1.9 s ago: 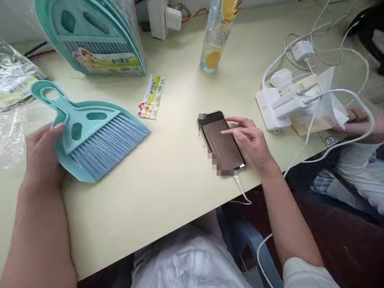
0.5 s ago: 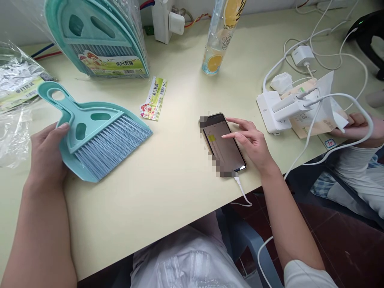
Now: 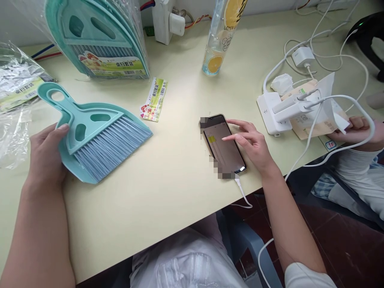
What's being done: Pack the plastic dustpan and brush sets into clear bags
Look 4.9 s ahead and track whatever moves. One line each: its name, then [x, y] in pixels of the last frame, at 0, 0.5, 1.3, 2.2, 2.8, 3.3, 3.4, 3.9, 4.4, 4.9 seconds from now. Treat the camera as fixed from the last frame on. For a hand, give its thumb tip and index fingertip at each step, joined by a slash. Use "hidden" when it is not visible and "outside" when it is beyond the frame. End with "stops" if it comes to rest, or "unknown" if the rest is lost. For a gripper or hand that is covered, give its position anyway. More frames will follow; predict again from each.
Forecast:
right hand: [235, 135]/[223, 139] [235, 135]/[223, 139] [234, 135]/[223, 139] [222, 146]/[218, 140] [227, 144]/[220, 144] [238, 134]/[230, 149] [236, 137]/[225, 146] [250, 128]/[231, 137] [235, 137]/[223, 136] [234, 139]/[222, 144]

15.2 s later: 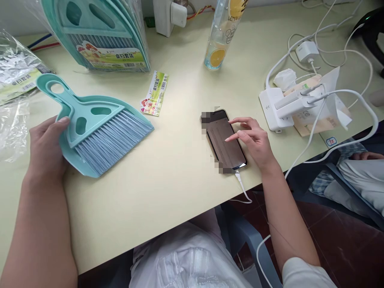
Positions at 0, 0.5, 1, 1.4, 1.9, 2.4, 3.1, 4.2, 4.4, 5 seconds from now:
right hand: [237, 132]/[226, 141] [236, 131]/[226, 142] [236, 133]/[227, 143] [238, 131]/[228, 144] [237, 131]/[227, 143] [236, 132]/[227, 143] [236, 132]/[227, 144] [236, 133]/[228, 144] [237, 131]/[227, 141] [238, 131]/[235, 151]

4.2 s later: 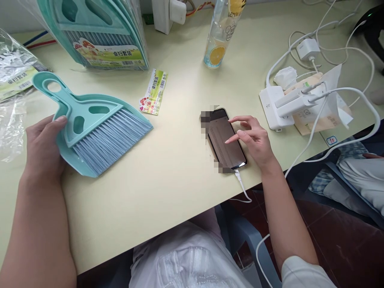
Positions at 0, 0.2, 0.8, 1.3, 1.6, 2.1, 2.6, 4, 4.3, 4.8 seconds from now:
teal plastic dustpan: [93, 129] [93, 129] [93, 129] [93, 129] [93, 129] [94, 129] [98, 131] [99, 131] [101, 133] [78, 129]
teal hand brush with blue bristles: [96, 127] [96, 127] [96, 127] [96, 127] [96, 127] [96, 127] [96, 127] [96, 127] [96, 127] [81, 123]
left hand: [70, 125]/[69, 127] [70, 126]/[69, 128] [71, 125]/[69, 128] [72, 124]/[68, 128] [72, 125]/[68, 128] [71, 125]/[69, 128] [73, 123]/[75, 123] [67, 116]/[85, 117] [65, 115]/[84, 118] [31, 112]/[67, 112]
right hand: [236, 131]/[228, 143] [237, 130]/[227, 140] [238, 130]/[235, 150] [237, 130]/[225, 135] [233, 132]/[225, 128] [229, 137]/[225, 126] [227, 137]/[229, 117] [236, 124]/[235, 111] [240, 112]/[237, 101] [56, 109]/[64, 90]

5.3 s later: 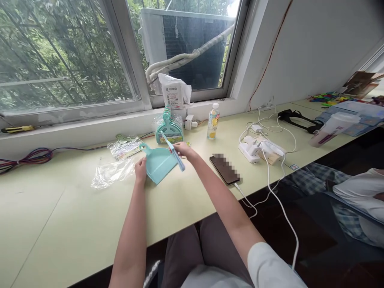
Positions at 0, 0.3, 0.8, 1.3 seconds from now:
teal plastic dustpan: [160, 164] [164, 171] stops
teal hand brush with blue bristles: [175, 153] [194, 174] [195, 170] [195, 170]
left hand: [148, 158]/[152, 158] [152, 161]/[154, 163] [149, 162]/[147, 158] [149, 163]/[144, 158]
right hand: [167, 149]/[171, 154] [188, 166]/[190, 162] [228, 157]/[223, 163] [233, 162]/[230, 156]

